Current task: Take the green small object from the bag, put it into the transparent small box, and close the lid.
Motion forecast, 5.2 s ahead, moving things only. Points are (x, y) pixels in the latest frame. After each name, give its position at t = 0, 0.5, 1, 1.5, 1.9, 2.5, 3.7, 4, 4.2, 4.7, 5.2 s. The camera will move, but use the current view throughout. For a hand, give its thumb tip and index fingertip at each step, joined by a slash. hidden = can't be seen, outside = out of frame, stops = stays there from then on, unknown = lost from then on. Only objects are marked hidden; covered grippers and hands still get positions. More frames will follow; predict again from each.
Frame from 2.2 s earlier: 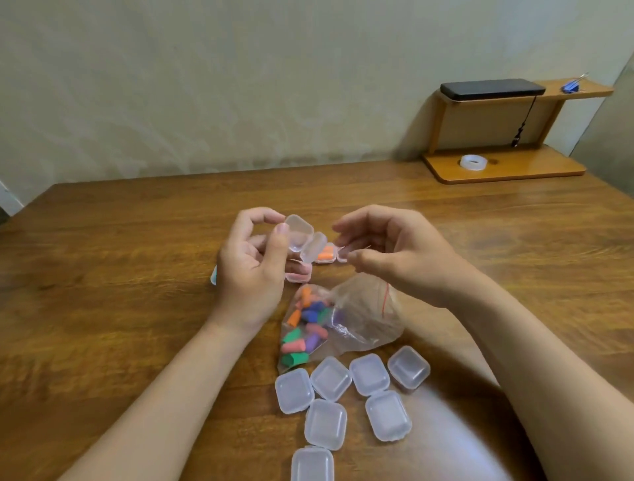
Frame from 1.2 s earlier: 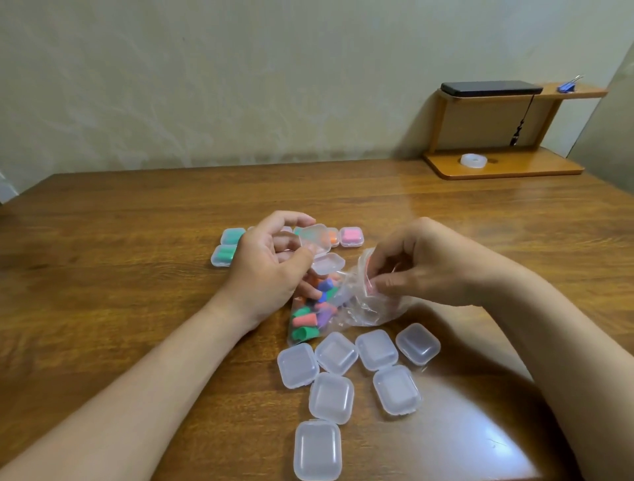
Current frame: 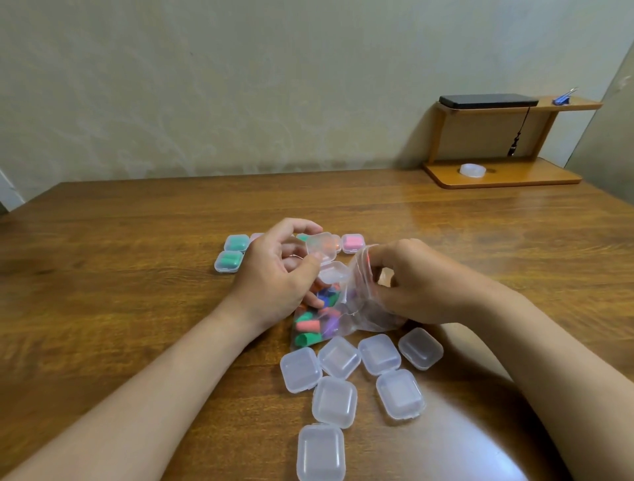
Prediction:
small transparent hinged box: (328, 259) (327, 259) (339, 255) (339, 249) (338, 248) (338, 247) (328, 257) stops
clear zip bag of colorful earplugs: (349, 300) (354, 298) (351, 310) (351, 310) (351, 310) (351, 310) (344, 303) (340, 308) (335, 310) (330, 309) (347, 295)
purple foam earplug: hidden (379, 255) (361, 236) (342, 262) hidden hidden (332, 264) stops
purple foam earplug: (331, 325) (331, 325) (331, 325) (331, 325) (331, 325) (331, 325) (331, 325) (331, 325) (335, 320) (347, 304) (359, 288)
left hand: (325, 252)/(322, 231) (321, 253)/(323, 229) (326, 251)/(335, 214) (336, 256)/(342, 211) (337, 259)/(338, 209) (334, 259)/(337, 211) (326, 264)/(332, 242) (326, 263)/(328, 244) stops
right hand: (366, 287)/(357, 288) (387, 253)/(386, 248) (368, 233)/(354, 221) (350, 261)/(339, 240) (347, 254)/(343, 236) (346, 254)/(338, 240) (351, 292)/(382, 310) (349, 306)/(364, 319) (336, 314)/(349, 324) (327, 312)/(335, 316) (353, 292)/(364, 288)

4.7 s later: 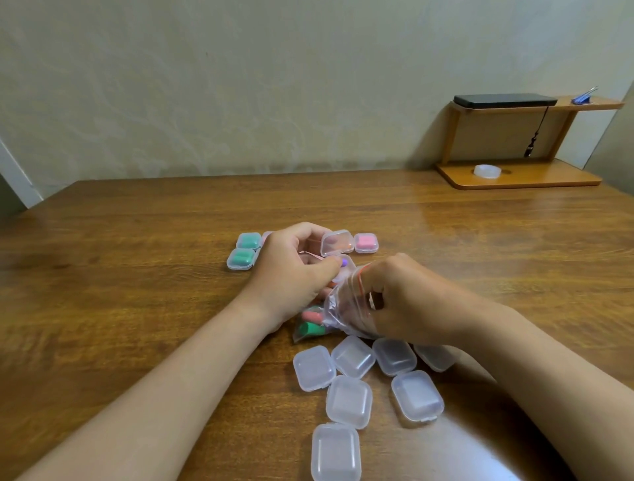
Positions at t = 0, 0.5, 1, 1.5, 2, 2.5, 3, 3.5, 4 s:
small transparent hinged box: (340, 255) (339, 255) (338, 253) (344, 240) (344, 238) (344, 238) (349, 239) (358, 237) (358, 240)
clear zip bag of colorful earplugs: (345, 307) (362, 293) (369, 298) (361, 303) stops
purple foam earplug: (344, 262) (341, 262) (341, 260) hidden hidden hidden (353, 247) hidden hidden
purple foam earplug: (361, 302) (375, 286) (400, 205) (360, 249) (353, 255) (352, 255) (355, 253) (359, 239) (359, 242)
left hand: (337, 260)/(341, 243) (338, 259)/(341, 245) (336, 254)/(340, 243) (350, 246)/(348, 227) (348, 240)/(350, 224) (349, 246)/(348, 224) (349, 244)/(351, 224) (352, 249)/(356, 227) (352, 250)/(355, 233)
right hand: (341, 311)/(348, 315) (369, 291)/(379, 286) (408, 209)/(404, 202) (358, 262)/(359, 249) (366, 254)/(356, 244) (364, 251)/(355, 247) (363, 262)/(358, 189) (372, 244)/(361, 225) (367, 247)/(360, 233)

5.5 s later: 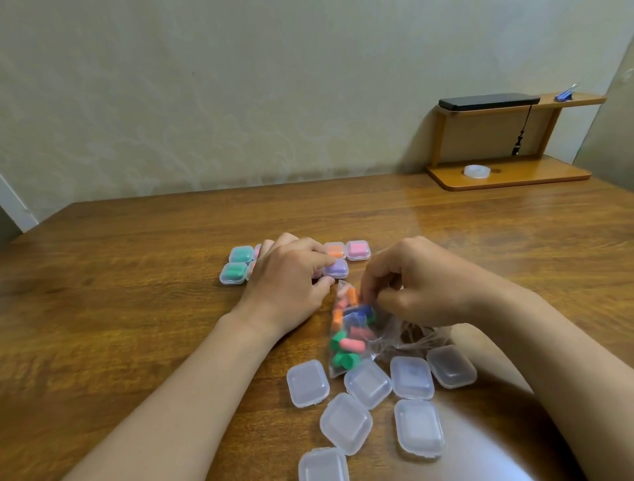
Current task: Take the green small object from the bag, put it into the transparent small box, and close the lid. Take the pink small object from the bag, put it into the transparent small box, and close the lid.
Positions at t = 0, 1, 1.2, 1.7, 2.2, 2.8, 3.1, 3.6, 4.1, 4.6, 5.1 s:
small transparent hinged box: (324, 467) (324, 467) (324, 467) (320, 470) outside (310, 445) (358, 268) (353, 251) (360, 253) (354, 258) (335, 248)
left hand: (330, 273)/(336, 259) (326, 266)/(337, 254) (321, 268)/(334, 253) (324, 266)/(333, 250) (323, 267)/(335, 252) (321, 264)/(330, 250) (327, 250)/(340, 254) (347, 258)/(345, 248) (354, 269)/(350, 250) (329, 240)/(338, 233) (328, 246)/(325, 221)
right hand: (377, 293)/(361, 304) (333, 371)/(319, 367) outside/(289, 429) outside/(301, 455) outside/(288, 444) (322, 478)/(291, 430) (353, 290)/(353, 252) (356, 248)/(353, 225) (363, 270)/(354, 237) (366, 285)/(345, 240) (405, 249)/(417, 245)

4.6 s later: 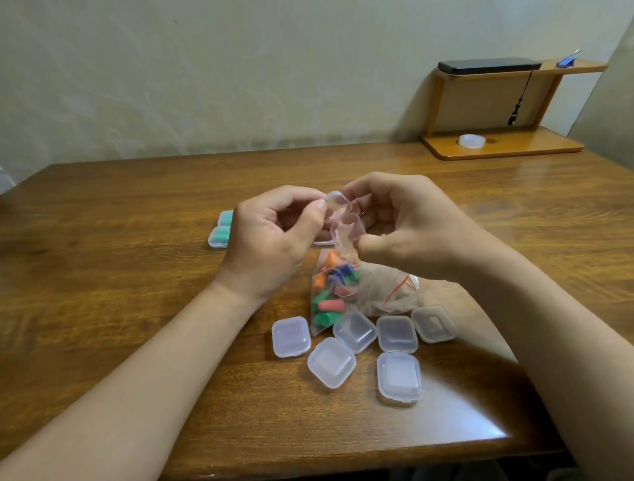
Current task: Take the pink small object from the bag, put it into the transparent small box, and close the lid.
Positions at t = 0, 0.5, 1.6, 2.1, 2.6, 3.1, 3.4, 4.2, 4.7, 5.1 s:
small transparent hinged box: (343, 220) (325, 211) (327, 225) (328, 224) (330, 227) (330, 228) (330, 229) (332, 228) (336, 221) (331, 230)
clear zip bag of colorful earplugs: (363, 290) (363, 290) (362, 262) (355, 267) (357, 268) (360, 260) (369, 252) (374, 264) (366, 273) (366, 273)
green foam earplug: (352, 279) (352, 279) (352, 279) (358, 271) (363, 263) (369, 256) (385, 241) (379, 177) (339, 231) (335, 238)
left hand: (318, 202)/(327, 194) (318, 209)/(315, 183) (321, 230)/(321, 184) (321, 231)/(321, 184) (322, 235)/(325, 189) (320, 235)/(324, 190) (318, 236)/(324, 188) (321, 234)/(330, 186) (324, 226)/(336, 186) (324, 239)/(337, 196)
right hand: (354, 247)/(334, 201) (393, 211)/(406, 206) (360, 236)/(374, 264) (371, 261)/(368, 260) (369, 259)/(363, 255) (379, 263)/(385, 250) (395, 246)/(386, 233) (393, 178)/(384, 170) (349, 230)/(339, 224) (426, 172)/(401, 181)

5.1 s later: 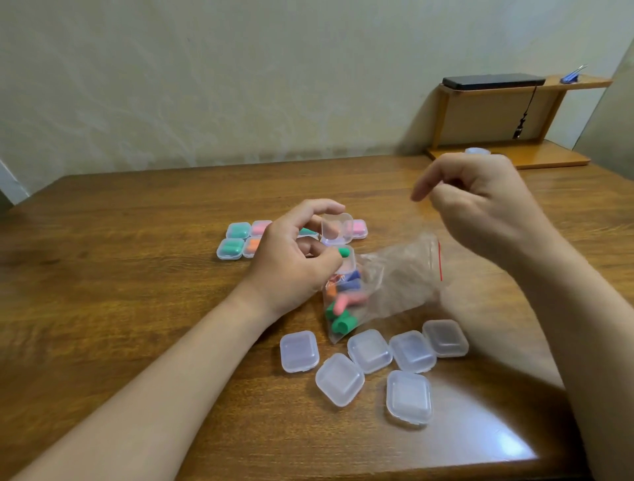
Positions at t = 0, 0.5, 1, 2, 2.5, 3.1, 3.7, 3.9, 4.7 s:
small transparent hinged box: (339, 244) (338, 250) (339, 251) (340, 252) (339, 252) (336, 251) (326, 224) (331, 235) (334, 236)
clear zip bag of colorful earplugs: (383, 283) (385, 273) (376, 288) (367, 295) (365, 301) (354, 302) (346, 295) (348, 291) (353, 296)
green foam earplug: (344, 252) (343, 259) (345, 258) (347, 260) (346, 259) (342, 258) (333, 232) (338, 243) hidden
green foam earplug: hidden hidden hidden hidden hidden hidden (343, 314) (355, 288) (357, 233)
left hand: (332, 253)/(345, 210) (330, 259)/(348, 222) (337, 257)/(352, 218) (338, 258)/(351, 221) (337, 256)/(345, 221) (329, 254)/(342, 218) (321, 230)/(321, 191) (330, 240)/(332, 200) (341, 242)/(338, 201)
right hand: (434, 187)/(410, 196) (391, 250)/(397, 265) (366, 282)/(381, 301) (367, 311)/(380, 309) (360, 316)/(381, 319) (336, 322)/(352, 315) (349, 299)/(360, 291) (362, 283)/(365, 282) (367, 228)/(363, 230)

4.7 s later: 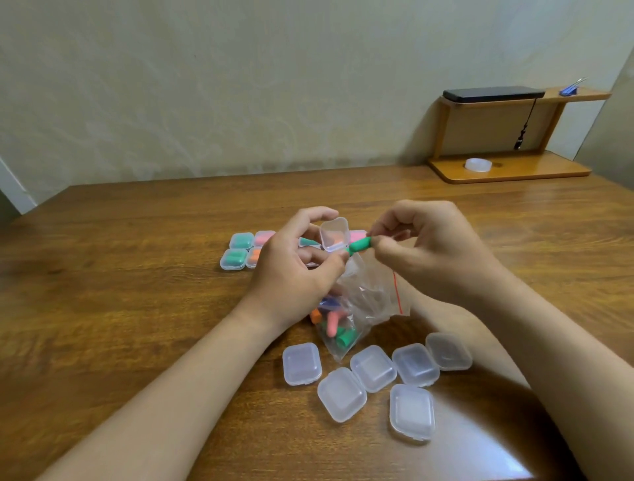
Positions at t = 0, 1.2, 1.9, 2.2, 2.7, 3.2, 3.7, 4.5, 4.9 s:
small transparent hinged box: (337, 247) (337, 241) (343, 235) (344, 236) (348, 240) (352, 242) (371, 256) (361, 253) (362, 252)
green foam earplug: hidden (349, 251) (344, 244) (345, 238) (348, 239) (351, 240) (371, 254) (360, 251) (362, 250)
green foam earplug: (360, 245) (350, 260) (349, 253) (348, 243) (350, 243) (352, 244) (371, 258) (361, 256) (363, 254)
left hand: (343, 254)/(341, 213) (342, 251)/(338, 205) (352, 271)/(345, 196) (344, 250)/(350, 211) (346, 244)/(352, 226) (347, 251)/(351, 221) (328, 247)/(345, 233) (327, 249)/(343, 232) (342, 250)/(359, 240)
right hand: (369, 239)/(366, 241) (358, 262)/(355, 259) (359, 249)/(361, 247) (360, 245)/(357, 199) (360, 245)/(354, 232) (362, 247)/(353, 230) (383, 257)/(370, 244) (381, 254)/(361, 239) (395, 243)/(375, 234)

